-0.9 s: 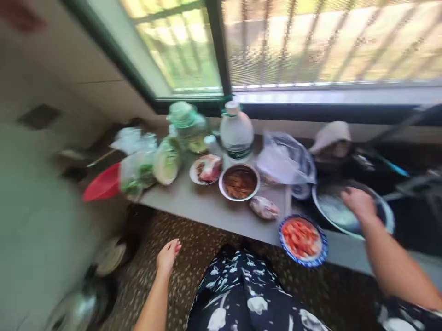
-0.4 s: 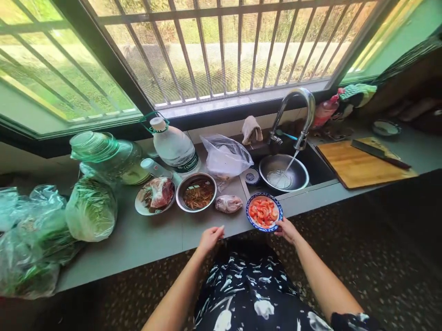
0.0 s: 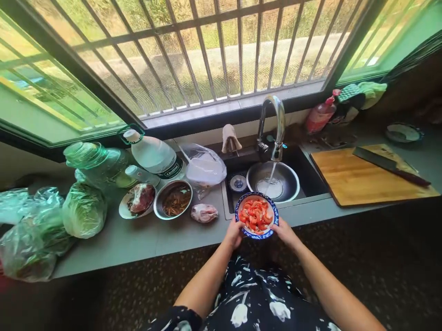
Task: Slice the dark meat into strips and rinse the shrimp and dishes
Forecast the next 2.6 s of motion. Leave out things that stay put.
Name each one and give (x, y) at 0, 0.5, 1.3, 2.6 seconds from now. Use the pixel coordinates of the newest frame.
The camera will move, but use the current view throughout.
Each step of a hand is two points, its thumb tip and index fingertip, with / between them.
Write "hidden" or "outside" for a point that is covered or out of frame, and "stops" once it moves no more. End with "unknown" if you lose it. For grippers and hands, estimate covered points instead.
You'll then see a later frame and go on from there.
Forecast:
blue-patterned bowl of shrimp: (256, 215) (273, 181) (274, 173) (273, 174)
left hand: (247, 226)/(244, 212) (272, 191)/(265, 180) (274, 182)/(266, 172) (273, 183)/(265, 175)
right hand: (271, 224)/(270, 216) (266, 183)/(274, 169) (272, 175)/(266, 168) (274, 176)/(274, 166)

